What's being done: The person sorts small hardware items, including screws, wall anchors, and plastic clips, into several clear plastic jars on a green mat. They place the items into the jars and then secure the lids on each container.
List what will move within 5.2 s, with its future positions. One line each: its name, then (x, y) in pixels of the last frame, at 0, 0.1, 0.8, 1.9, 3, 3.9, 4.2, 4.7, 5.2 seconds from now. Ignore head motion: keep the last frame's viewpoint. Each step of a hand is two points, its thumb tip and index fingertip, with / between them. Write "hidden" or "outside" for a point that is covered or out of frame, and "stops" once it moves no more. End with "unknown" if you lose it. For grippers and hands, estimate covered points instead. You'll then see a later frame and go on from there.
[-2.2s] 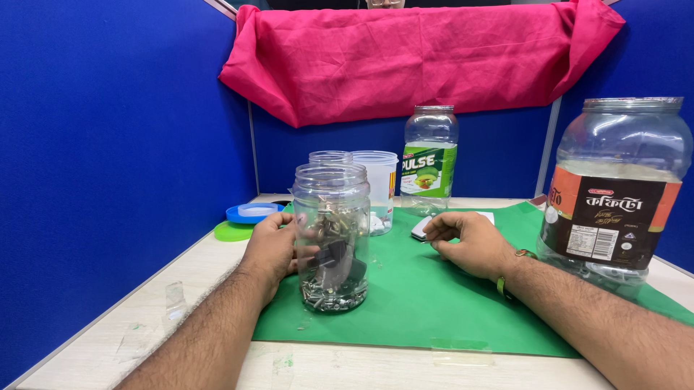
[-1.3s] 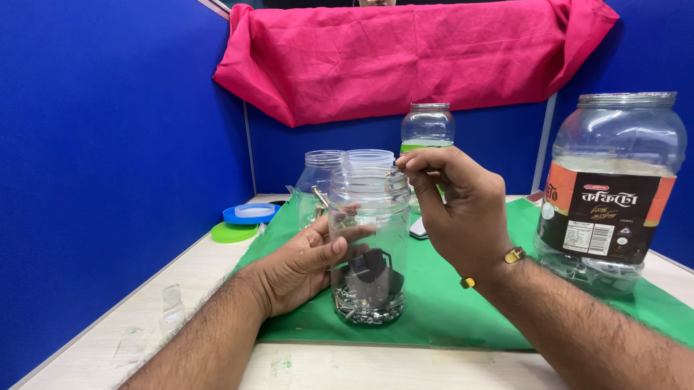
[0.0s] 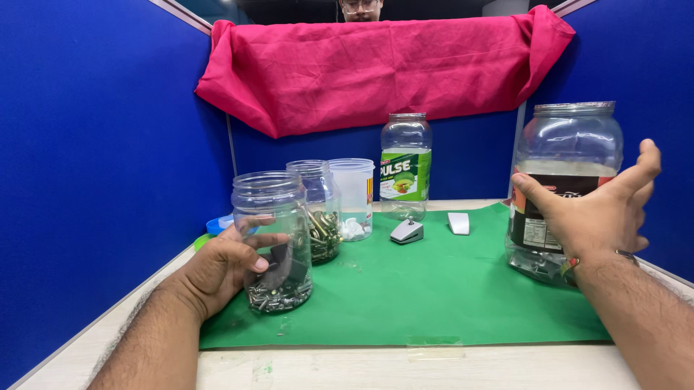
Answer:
clear jar with black parts and screws: (272, 243) (267, 240) (220, 226) stops
large jar with brown and orange label: (564, 193) (561, 194) (407, 207) (341, 215) stops
tiny metal screw: hidden hidden hidden hidden (453, 268) (452, 218) (448, 219) (364, 97) hidden
left hand: (259, 263)/(274, 221) (258, 257)/(264, 219) (255, 240)/(170, 218) (338, 267)/(314, 218) (335, 264)/(312, 218) stops
right hand: (523, 186)/(651, 143) (516, 194)/(640, 144) (407, 249)/(466, 165) (413, 277)/(406, 215) (456, 269)/(455, 271) (464, 218)/(463, 205) (458, 215)/(460, 203) (373, 93)/(381, 68) (382, 92)/(379, 69)

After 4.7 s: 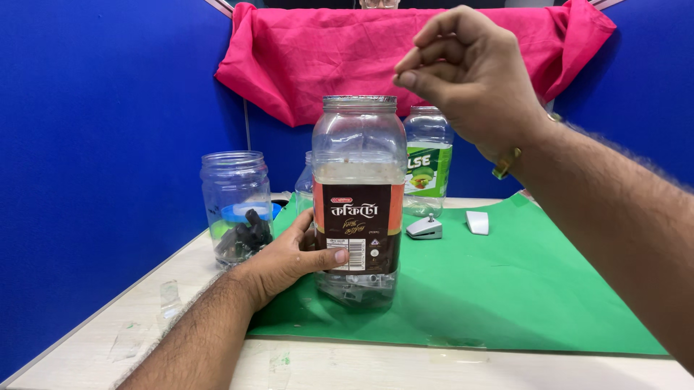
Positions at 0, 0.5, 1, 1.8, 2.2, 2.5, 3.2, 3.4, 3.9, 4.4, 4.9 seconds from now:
grey plastic clamp with screw: (424, 229) (424, 229) (424, 229) (439, 234) (453, 150) (442, 84) (474, 115) (481, 137) (425, 6) (374, 86) (376, 130)
right hand: (406, 75)/(418, 47) (415, 74)/(414, 49) (457, 233)/(452, 203) (443, 245)/(442, 227) (455, 163)/(475, 141) (457, 96)/(475, 74) (512, 103)/(452, 118) (511, 138)/(452, 133) (430, 46)/outside (380, 83)/(369, 65) (373, 88)/(363, 105)

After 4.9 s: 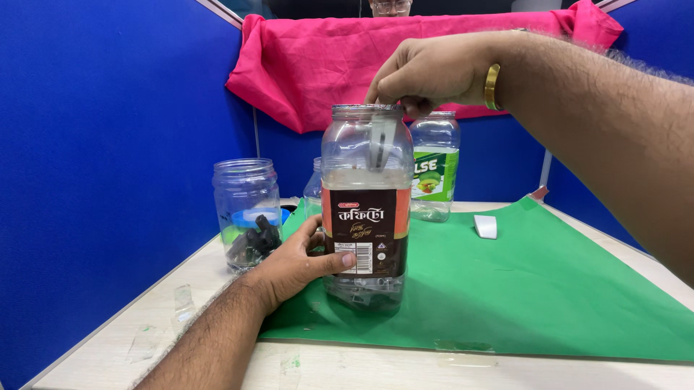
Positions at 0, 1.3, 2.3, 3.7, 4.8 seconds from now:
large jar with brown and orange label: (367, 209) (366, 209) (363, 210) (365, 209) (391, 211)
grey plastic clamp: (486, 226) (488, 226) (499, 249) (476, 246) (486, 33)
left hand: (357, 257)/(331, 215) (357, 255)/(330, 216) (356, 255)/(332, 215) (358, 253)/(333, 215) (384, 263)/(360, 218)
right hand: (378, 99)/(368, 115) (488, 233)/(498, 212) (495, 247)/(485, 225) (475, 237)/(483, 227) (490, 33)/(514, 21)

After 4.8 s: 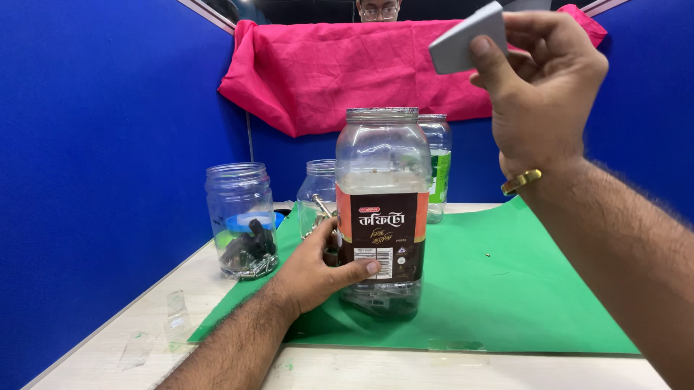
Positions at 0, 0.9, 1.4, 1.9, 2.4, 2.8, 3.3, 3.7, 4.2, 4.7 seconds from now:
large jar with brown and orange label: (383, 213) (383, 213) (383, 209) (390, 210) (441, 194) (502, 186) (524, 186) (509, 187) (498, 188) (499, 189)
clear jar with brass bolts: (319, 211) (319, 211) (319, 211) (319, 211) (319, 211) (319, 211) (333, 212) (330, 211) (316, 209) (317, 208)
grey plastic clamp: (468, 40) (387, 129) hidden hidden hidden hidden hidden hidden hidden hidden
left hand: (376, 265)/(352, 221) (376, 266)/(350, 221) (375, 254)/(356, 220) (373, 256)/(368, 241) (338, 232)/(305, 204) (332, 243)/(291, 210) (344, 251)/(298, 203) (348, 241)/(288, 214) (328, 237)/(281, 214) (392, 208)/(379, 150)
right hand: (473, 40)/(496, 28) (400, 96)/(391, 103) (398, 255)/(425, 175) (397, 282)/(415, 191) (443, 253)/(475, 195) (491, 236)/(535, 198) (517, 231)/(529, 201) (513, 235)/(513, 208) (504, 236)/(503, 209) (477, 243)/(522, 200)

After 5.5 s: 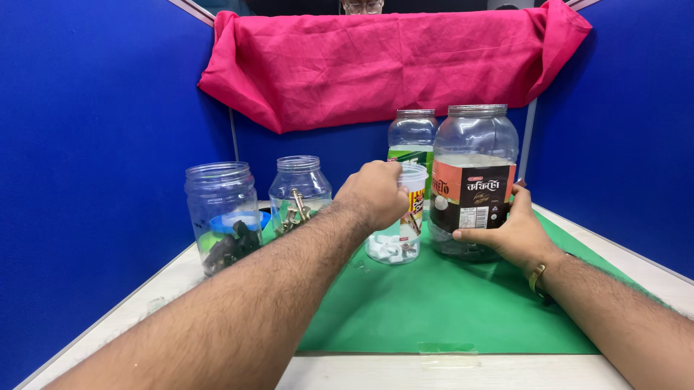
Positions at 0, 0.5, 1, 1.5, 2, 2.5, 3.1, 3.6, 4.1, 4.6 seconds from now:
clear jar with black parts and screws: (223, 221) (223, 221) (223, 221) (223, 221) (207, 219) (270, 213) (271, 212) (269, 212) (274, 218) (274, 218)
clear jar with brass bolts: (299, 203) (299, 203) (304, 204) (335, 211) stops
green lid: (208, 242) (208, 242) (208, 242) (208, 242) (208, 242) (208, 242) (208, 242) (208, 242) (211, 218) (213, 199)
left hand: (404, 190)/(395, 177) (339, 224)/(296, 179) (326, 235)/(268, 201) (353, 241)/(297, 200) (248, 206)/(161, 202) (300, 208)/(243, 197) (302, 214)/(242, 198) (302, 211)/(236, 198) (228, 228)/(212, 208) (209, 208)/(201, 206)
right hand: (456, 238)/(505, 187) (450, 238)/(492, 185) (449, 237)/(488, 185) (453, 235)/(491, 186) (454, 237)/(493, 186) (455, 237)/(496, 186) (463, 239)/(502, 192) (470, 192)/(507, 177) (513, 166)/(492, 177) (513, 167)/(492, 180)

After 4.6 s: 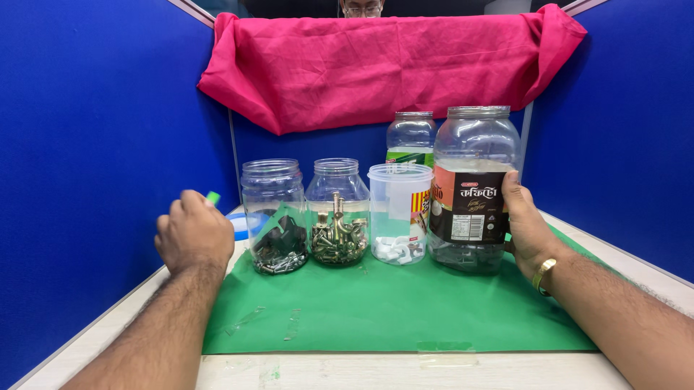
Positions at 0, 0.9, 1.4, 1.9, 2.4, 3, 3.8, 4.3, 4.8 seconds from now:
green lid: (211, 199) (273, 160) stops
white lid with yellow and pink label: (241, 223) (241, 223) (241, 223) (246, 220) (235, 211) (173, 77) (344, 158) (339, 163) (336, 163)
left hand: (207, 209)/(198, 206) (253, 148)/(251, 138) (217, 146)/(214, 159) (234, 232)/(239, 205) (227, 214)/(225, 217) (193, 46)/(137, 74) (335, 146)/(331, 134) (362, 167)/(346, 159) (219, 133)/(224, 141)

